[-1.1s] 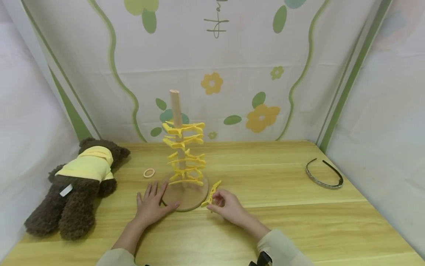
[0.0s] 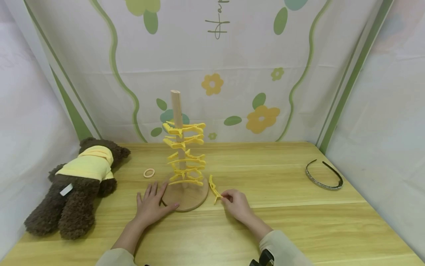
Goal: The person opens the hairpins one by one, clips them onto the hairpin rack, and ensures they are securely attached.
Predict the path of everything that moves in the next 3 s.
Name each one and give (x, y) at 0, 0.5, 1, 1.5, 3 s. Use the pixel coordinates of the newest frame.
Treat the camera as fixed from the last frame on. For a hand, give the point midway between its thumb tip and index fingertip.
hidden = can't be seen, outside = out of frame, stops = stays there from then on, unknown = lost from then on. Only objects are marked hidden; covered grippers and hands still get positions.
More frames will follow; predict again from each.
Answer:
yellow hair clip: (214, 190) (218, 189) (221, 188) (225, 181) hidden
right hand: (221, 199) (227, 193) (227, 196) (235, 186) unknown

